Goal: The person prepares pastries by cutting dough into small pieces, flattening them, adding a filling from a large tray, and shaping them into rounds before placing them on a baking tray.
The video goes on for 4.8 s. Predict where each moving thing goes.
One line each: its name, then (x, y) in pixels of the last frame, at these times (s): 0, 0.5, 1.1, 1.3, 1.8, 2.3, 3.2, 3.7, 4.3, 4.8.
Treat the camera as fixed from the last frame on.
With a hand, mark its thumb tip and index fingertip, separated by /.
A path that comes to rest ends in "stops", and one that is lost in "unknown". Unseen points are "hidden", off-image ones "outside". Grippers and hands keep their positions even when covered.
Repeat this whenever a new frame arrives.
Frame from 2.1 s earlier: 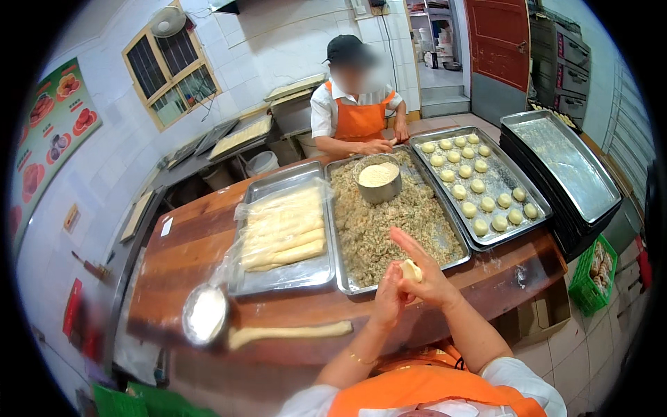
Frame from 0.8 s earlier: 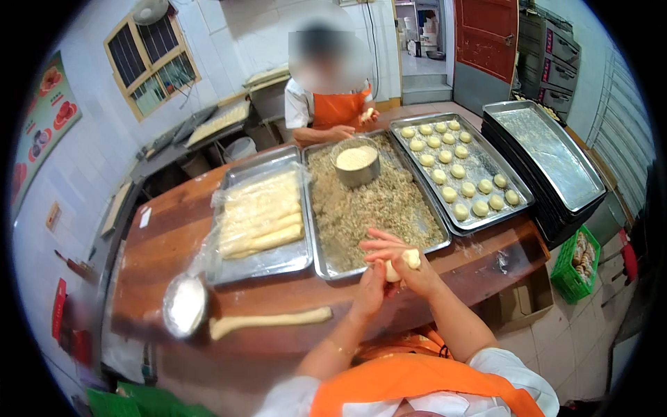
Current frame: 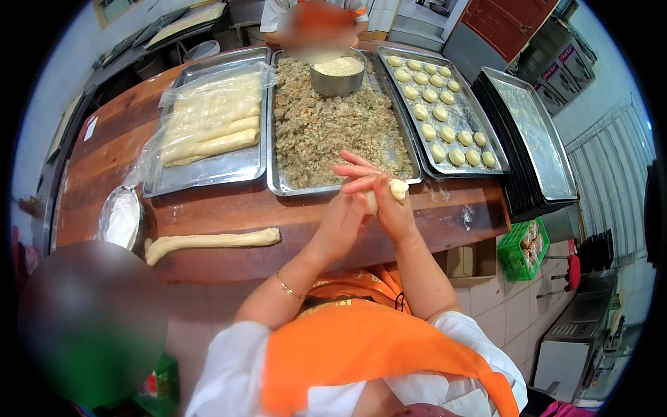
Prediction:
round filled dough bun: (372, 201) (370, 198) (350, 194) (351, 193) (341, 192) (342, 208) (333, 238) (330, 238) (327, 237) (324, 226)
small dough scrap: hidden hidden (383, 184) (380, 180) (370, 184) (367, 204) (362, 232) stops
left hand: (367, 197)/(370, 181) (369, 200)/(369, 179) (354, 185)/(357, 181) (345, 182)/(353, 176) (326, 174)/(348, 175) (342, 187)/(356, 195) (345, 219)/(343, 199) (352, 224)/(355, 196) (348, 211)/(350, 193) (313, 210)/(327, 209)
right hand: (385, 178)/(344, 182) (390, 172)/(345, 178) (362, 181)/(370, 180) (367, 182)/(372, 181) (360, 189)/(363, 182) (358, 208)/(359, 202) (397, 221)/(394, 206) (405, 228)/(403, 219) (398, 226)/(394, 220) (373, 233)/(372, 218)

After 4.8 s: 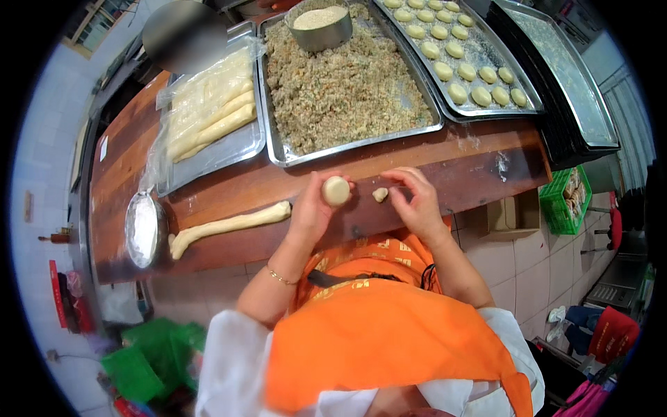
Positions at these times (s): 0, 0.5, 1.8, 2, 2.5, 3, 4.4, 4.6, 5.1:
round filled dough bun: (336, 191) (376, 157) (475, 54) stops
small dough scrap: (380, 194) (380, 194) (380, 194) (380, 194) (380, 194) (380, 194) (380, 194) (380, 194) (366, 196)
left hand: (321, 175)/(339, 171) (336, 151)/(363, 151) (301, 190)/(306, 178) (263, 224)/(257, 200) (269, 225)/(264, 209) (270, 222)/(269, 215) (328, 202)/(327, 188) (324, 200)/(321, 197) (324, 207)/(325, 197)
right hand: (391, 193)/(387, 175) (377, 170)/(374, 137) (375, 179)/(372, 174) (324, 202)/(320, 196) (276, 225)/(271, 208) (273, 224)/(272, 213) (330, 200)/(327, 183) (341, 209)/(344, 198) (372, 200)/(370, 191)

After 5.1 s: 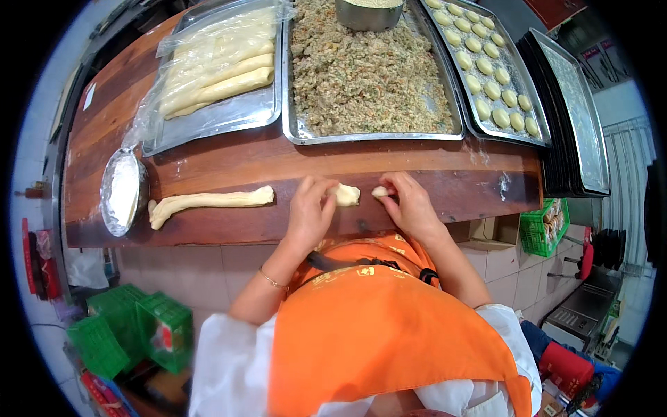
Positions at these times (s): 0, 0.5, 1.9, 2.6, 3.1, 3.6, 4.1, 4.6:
round filled dough bun: (346, 195) (352, 195) (353, 190) (356, 202) (358, 197) (355, 196) (350, 191) (363, 154)
left hand: (332, 195)/(335, 184) (349, 165)/(363, 149) (360, 192)/(357, 160) (357, 187)/(355, 171) (360, 187)/(357, 171) (351, 196)/(352, 177) (345, 187)/(343, 179) (359, 137)/(367, 136)
right hand: (383, 196)/(383, 187) (389, 168)/(380, 155) (441, 122)/(441, 117) (394, 118)/(400, 95) (432, 78)/(418, 84) (424, 66)/(417, 83) (439, 65)/(421, 76) (436, 67)/(425, 81)

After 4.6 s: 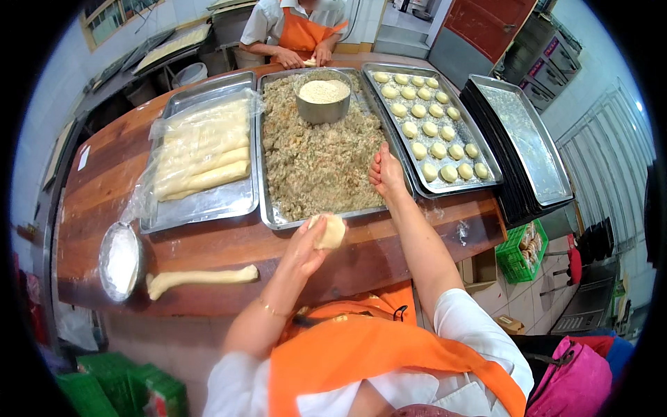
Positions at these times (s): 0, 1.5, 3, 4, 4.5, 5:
round filled dough bun: (329, 231) (332, 178) (337, 191) (335, 201) (338, 185) (339, 199)
lump of brown filling: (377, 167) hidden (337, 191) (338, 185) (338, 181) hidden
left hand: (324, 217)/(332, 215) (333, 175)/(337, 168) (309, 165)/(326, 173) (323, 183)/(337, 182) (315, 169)/(338, 163) (326, 181)/(336, 182)
right hand: (385, 143)/(377, 158) (341, 190)/(338, 176) (351, 167)/(348, 144) (337, 202)/(329, 170) (347, 181)/(344, 157) (337, 211)/(324, 174)

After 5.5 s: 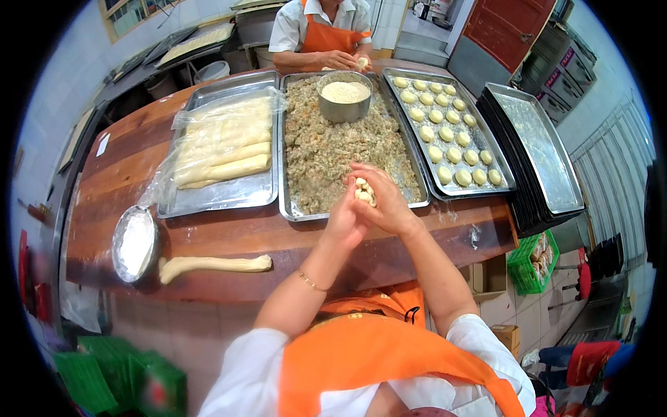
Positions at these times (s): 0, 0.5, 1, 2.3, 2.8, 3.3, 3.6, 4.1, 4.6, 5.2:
round filled dough bun: (364, 193) (369, 198) (373, 200) (375, 200) (377, 203) (375, 204) (367, 207) (353, 198) (343, 208) (329, 237)
small dough scrap: hidden hidden hidden hidden hidden hidden (387, 188) (378, 188) (376, 199) (373, 212)
left hand: (347, 180)/(366, 172) (348, 183)/(370, 183) (363, 187)/(379, 190) (357, 190)/(376, 193) (360, 196)/(374, 200) (366, 198)/(377, 198) (358, 192)/(370, 193) (343, 192)/(357, 189) (332, 189)/(348, 197) (341, 249)/(338, 223)
right hand: (352, 204)/(351, 174) (350, 197)/(348, 183) (365, 184)/(349, 185) (383, 173)/(349, 182) (387, 172)/(350, 180) (374, 177)/(352, 192) (365, 188)/(376, 189) (369, 191)/(374, 187) (357, 209)/(357, 202) (363, 221)/(361, 214)

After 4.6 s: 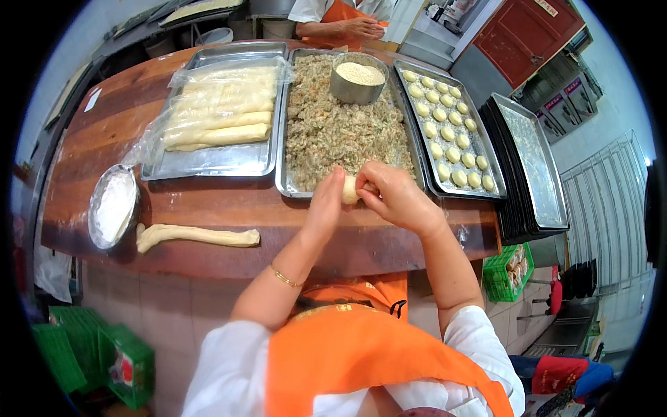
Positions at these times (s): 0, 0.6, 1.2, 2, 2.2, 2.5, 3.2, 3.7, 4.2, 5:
round filled dough bun: (350, 189) (330, 217) (311, 231) (294, 244) (287, 239) (292, 238) (343, 215) (479, 149) (485, 138) (473, 146)
small dough scrap: (384, 184) (380, 197) (347, 242) stops
left hand: (338, 168)/(353, 178) (340, 231)/(340, 204) (313, 205)/(298, 205) (296, 211)/(275, 204) (294, 208)/(277, 199) (303, 241)/(293, 216) (329, 191)/(349, 195) (338, 200)/(341, 197) (336, 192)/(340, 190) (329, 201)/(329, 198)
right hand: (363, 192)/(365, 185) (368, 205)/(368, 197) (376, 229)/(377, 217) (380, 232)/(379, 227) (382, 236)/(379, 231) (379, 239)/(375, 236) (350, 225)/(349, 195) (472, 150)/(480, 140) (505, 136)/(506, 133) (473, 149)/(471, 140)

